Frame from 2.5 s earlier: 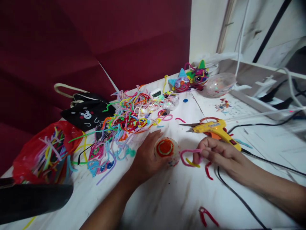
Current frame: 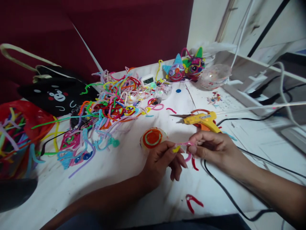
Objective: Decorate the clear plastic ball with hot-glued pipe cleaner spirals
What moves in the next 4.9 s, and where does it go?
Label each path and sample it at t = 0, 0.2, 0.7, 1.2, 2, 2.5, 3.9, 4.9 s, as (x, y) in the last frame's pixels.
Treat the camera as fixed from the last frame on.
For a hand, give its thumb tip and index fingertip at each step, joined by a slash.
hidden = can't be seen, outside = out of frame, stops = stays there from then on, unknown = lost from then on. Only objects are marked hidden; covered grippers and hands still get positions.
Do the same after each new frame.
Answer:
pink pipe cleaner: (186, 145) (188, 148) (189, 145) (196, 156) (200, 158) (183, 141) (186, 133) (201, 143)
short yellow pipe cleaner piece: (176, 149) (182, 159) (184, 157) (201, 134) (169, 110) stops
left hand: (177, 149)/(182, 155) (179, 152)/(184, 159) (182, 155)/(183, 160) (188, 159)/(185, 164) (183, 158)/(186, 164) (176, 150)/(182, 151) (169, 140)/(172, 143) (181, 151)/(178, 147)
right hand: (188, 149)/(190, 149) (189, 149)/(190, 152) (192, 161)/(194, 152) (204, 136)/(202, 137) (178, 104)/(178, 103) (182, 141)/(181, 146) (190, 140)/(190, 142) (189, 144)/(193, 140)

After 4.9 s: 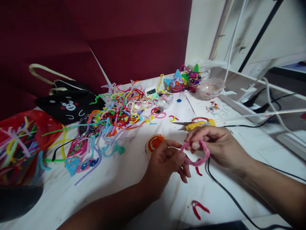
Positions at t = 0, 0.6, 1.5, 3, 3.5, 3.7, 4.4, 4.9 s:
pink pipe cleaner: (202, 146) (189, 135) (187, 143) (185, 150) (186, 150) (186, 147) (186, 138) (186, 139)
left hand: (186, 153)/(182, 151) (180, 147)/(177, 156) (182, 153)/(178, 151) (176, 146)/(180, 155) (174, 143)/(177, 151) stops
right hand: (192, 147)/(195, 143) (194, 138)/(190, 140) (191, 150)/(190, 150) (190, 155)/(188, 155) (190, 158)/(189, 158) (192, 154)/(191, 157) (192, 142)/(190, 144) (189, 157)/(189, 154)

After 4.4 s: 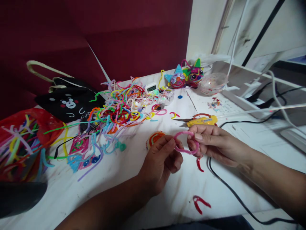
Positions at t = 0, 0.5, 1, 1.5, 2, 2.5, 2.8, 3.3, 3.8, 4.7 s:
pink pipe cleaner: (187, 134) (188, 135) (186, 138) (186, 129) (189, 149) (187, 155) (190, 157) (186, 140) (172, 128) (163, 136)
left hand: (176, 138)/(179, 147) (176, 138)/(177, 147) (179, 142)/(175, 149) (184, 155)/(187, 149) (181, 154)/(190, 155) (185, 154)/(192, 159) (189, 168)/(196, 170) (164, 137)/(166, 140) (150, 118)/(146, 123) (154, 119)/(152, 121)
right hand: (194, 138)/(192, 140) (191, 153)/(191, 150) (191, 156)/(195, 156) (194, 146)/(189, 133) (192, 148)/(191, 142) (192, 152)/(188, 155) (194, 147)/(194, 153) (196, 124)/(198, 129) (196, 133)/(198, 135) (186, 153)/(186, 153)

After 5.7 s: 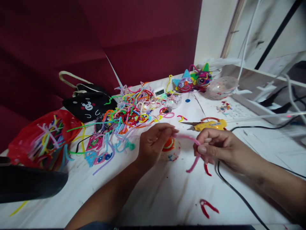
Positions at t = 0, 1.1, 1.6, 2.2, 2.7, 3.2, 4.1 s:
pink pipe cleaner: (195, 141) (188, 168) stops
clear plastic ball with orange spiral: (169, 148) (166, 147) (166, 146) (159, 139) (156, 140) (153, 139) (156, 141)
yellow hot glue gun: (212, 127) (212, 127) (211, 128) (202, 125) (185, 89) (197, 123) (189, 139)
left hand: (169, 128)/(173, 126) (172, 157)/(164, 135) (173, 160)/(166, 136) (167, 150)/(155, 129) (167, 152)/(153, 130) (166, 149)/(151, 129) (169, 152)/(153, 130)

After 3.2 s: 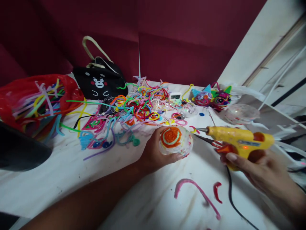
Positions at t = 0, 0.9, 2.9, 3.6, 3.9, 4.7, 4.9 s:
clear plastic ball with orange spiral: (175, 142) (178, 145) (179, 146) stops
yellow hot glue gun: (238, 141) (220, 155) hidden (220, 155) (222, 154) (225, 154) (225, 156)
left hand: (183, 157)/(170, 130) (184, 162)/(172, 131) (186, 163)/(173, 133) (186, 164)/(172, 134) (187, 165)/(173, 134) stops
right hand: (224, 155)/(222, 151) (217, 171)/(212, 166) unknown

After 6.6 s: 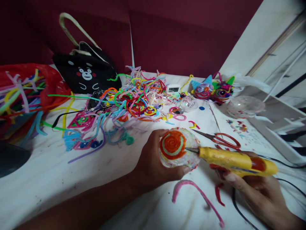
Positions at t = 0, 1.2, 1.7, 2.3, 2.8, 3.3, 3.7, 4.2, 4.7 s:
clear plastic ball with orange spiral: (179, 149) (182, 154) stops
yellow hot glue gun: (236, 162) (240, 160) stops
left hand: (189, 171)/(171, 135) (191, 179)/(174, 137) (193, 184)/(175, 137) stops
right hand: (223, 172)/(221, 167) (227, 171)/(225, 164) (226, 171)/(223, 163) (226, 170)/(223, 161) (229, 173)/(225, 165) stops

